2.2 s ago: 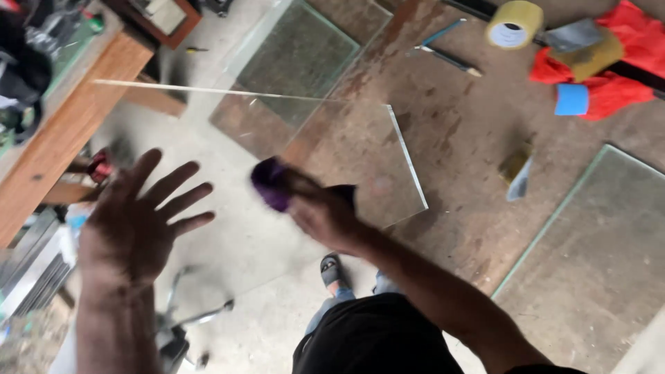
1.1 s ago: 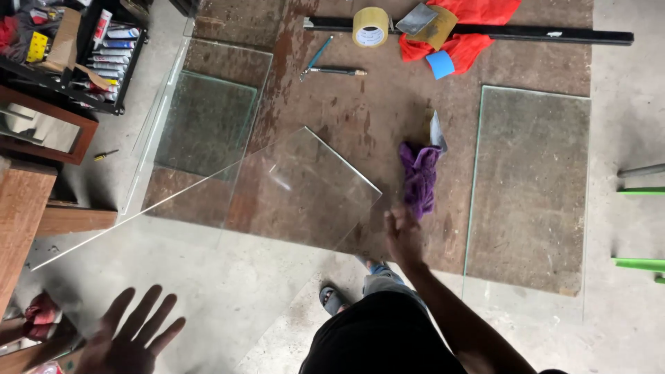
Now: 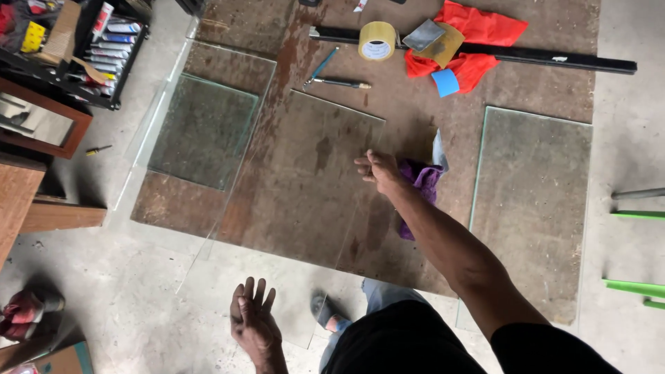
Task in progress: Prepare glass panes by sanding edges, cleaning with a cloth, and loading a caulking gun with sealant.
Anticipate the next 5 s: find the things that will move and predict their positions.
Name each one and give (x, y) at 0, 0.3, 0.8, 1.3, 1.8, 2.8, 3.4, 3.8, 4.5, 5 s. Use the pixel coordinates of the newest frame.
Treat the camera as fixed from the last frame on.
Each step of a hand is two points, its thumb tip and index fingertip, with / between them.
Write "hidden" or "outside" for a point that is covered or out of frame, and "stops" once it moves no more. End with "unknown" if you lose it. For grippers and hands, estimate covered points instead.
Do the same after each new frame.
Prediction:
clear rectangular glass pane: (291, 210) (296, 200) (303, 195) (310, 201) stops
greenish rectangular glass pane: (528, 223) (528, 223) (528, 223) (528, 223) (528, 221) (513, 210) (519, 206) stops
left hand: (239, 299)/(240, 286) (247, 292)/(251, 284) (259, 285)/(275, 284) (310, 328)/(322, 333) (461, 306)/(459, 306) (451, 306)/(424, 296) (454, 305)/(432, 296) (453, 303)/(450, 305) outside/(400, 361) (247, 289)/(263, 282)
right hand: (367, 149)/(361, 155) (373, 153)/(383, 168) (538, 266)/(539, 263) (553, 310)/(577, 318) (555, 328)/(545, 329) (537, 326)/(545, 322) (566, 331)/(567, 323) (544, 331)/(538, 326) (558, 357)/(541, 358) (433, 234)/(444, 204)

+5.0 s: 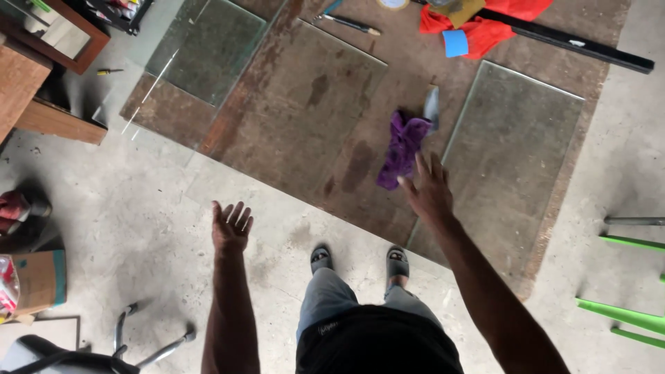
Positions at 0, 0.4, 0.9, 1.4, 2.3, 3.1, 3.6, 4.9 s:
clear rectangular glass pane: (291, 140) (284, 126) (287, 123) (283, 106) (320, 133) (495, 181) (495, 162) (469, 164)
purple cloth: (402, 149) (359, 148) (352, 53) (391, 36) (404, 70) stops
left hand: (212, 201)/(232, 205) (216, 193)/(233, 195) (218, 196)/(233, 203) (194, 175)/(214, 182) (283, 240)/(274, 225) (441, 304)/(445, 277) (445, 288)/(470, 247) (426, 272)/(405, 241)
right hand: (401, 178)/(420, 152) (343, 173)/(342, 165) (340, 64)/(340, 59) (376, 48)/(382, 17) (311, 67)/(327, 88) (532, 108)/(540, 103) (539, 103)/(532, 104) (515, 95)/(515, 93)

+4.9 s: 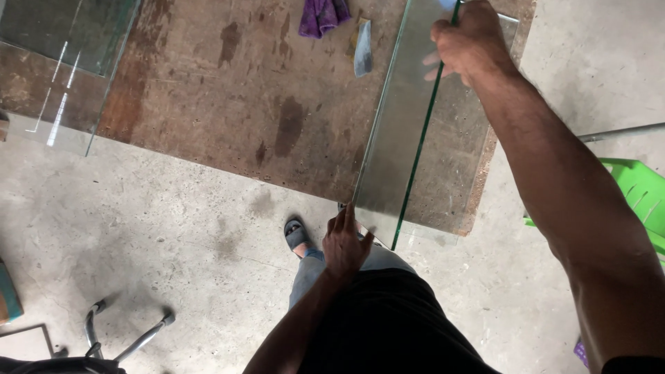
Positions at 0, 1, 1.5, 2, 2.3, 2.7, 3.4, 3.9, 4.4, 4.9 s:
clear rectangular glass pane: (405, 112) (373, 114) (378, 116) (385, 118) (381, 118) (378, 119) (382, 120) (385, 119) (379, 117) (391, 102)
left hand: (375, 230)/(352, 202) (349, 218)/(350, 208) (354, 223)/(348, 207) (342, 223)/(347, 207) (341, 221)/(349, 209) (343, 220)/(349, 209) (354, 220)/(348, 210) (379, 220)/(353, 192) (388, 210)/(376, 186) (394, 218)/(383, 189)
right hand: (437, 29)/(438, 26) (404, 45)/(396, 53) (407, 34)/(410, 27) (428, 23)/outside (410, 60)/(409, 62) (411, 48)/(408, 59) (420, 20)/(416, 22) (411, 23)/(421, 34) (398, 74)/(407, 61) (419, 23)/(426, 33)

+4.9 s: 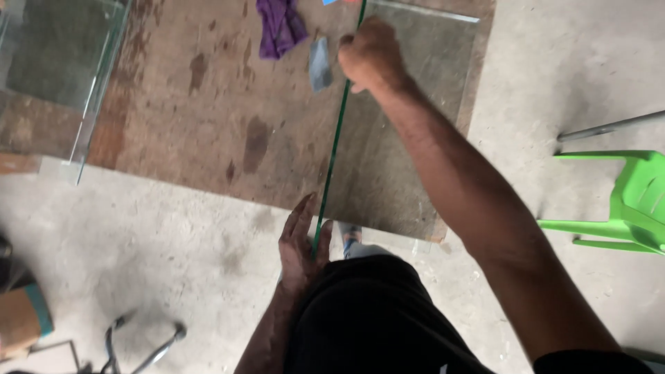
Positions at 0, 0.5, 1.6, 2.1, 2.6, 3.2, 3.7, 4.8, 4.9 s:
clear rectangular glass pane: (342, 112) (284, 119) (181, 126) stops
greenish rectangular glass pane: (400, 119) (400, 119) (400, 119) (400, 119) (396, 129) (397, 126) (399, 121) (391, 96) (390, 96)
left hand: (328, 226)/(315, 197) (260, 251)/(251, 228) (114, 215)/(128, 208) unknown
right hand: (344, 36)/(357, 44) (257, 31)/(276, 47) (270, 130)/(274, 124) (450, 230)/(470, 240) (440, 240)/(426, 241) (430, 247)/(424, 244) (431, 230)/(421, 239) (430, 214)/(430, 220) (430, 215)/(430, 220)

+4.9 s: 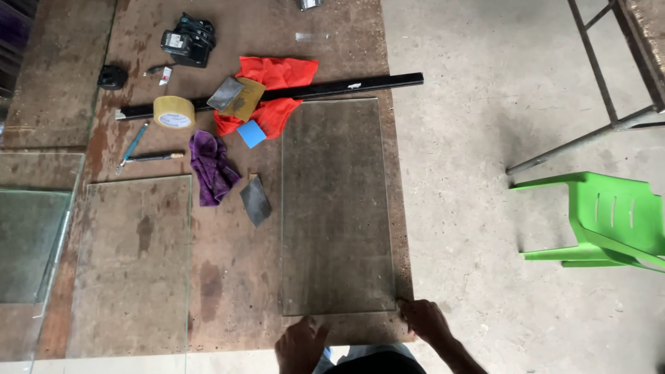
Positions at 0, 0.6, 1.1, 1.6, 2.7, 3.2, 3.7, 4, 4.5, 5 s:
greenish rectangular glass pane: (337, 203) (341, 197) (321, 203) stops
left hand: (330, 319)/(316, 330) (345, 347)/(332, 338) (345, 371)/(328, 359) (399, 272)/(364, 263) (402, 259)/(373, 255) unknown
right hand: (402, 316)/(404, 321) (407, 312)/(408, 317) (405, 304)/(408, 324) (513, 272)/(518, 282) (479, 167)/(477, 173) (420, 10)/(416, 15) outside outside outside outside

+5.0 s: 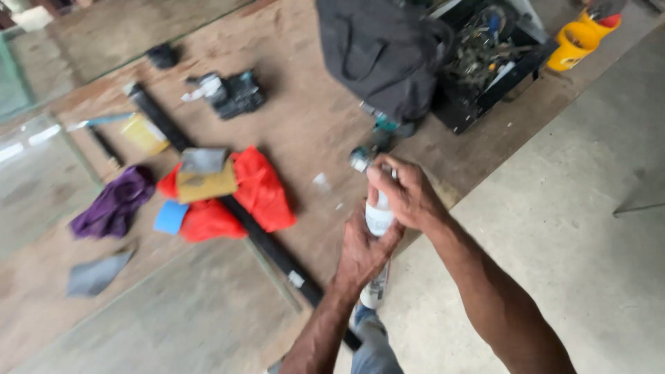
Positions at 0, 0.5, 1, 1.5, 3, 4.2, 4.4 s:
caulking gun with white sealant tube: (378, 229) outside outside outside outside (349, 331) (371, 298)
slim white utility knife: (392, 175) outside outside (267, 340) hidden (360, 287) (396, 254)
left hand: (401, 223)/(381, 217) outside outside outside outside (362, 314)/(357, 307) (382, 285)/(373, 291)
right hand: (368, 173)/(372, 190) outside outside (242, 353)/(252, 355) outside (348, 304)/(354, 308) (381, 265)/(395, 278)

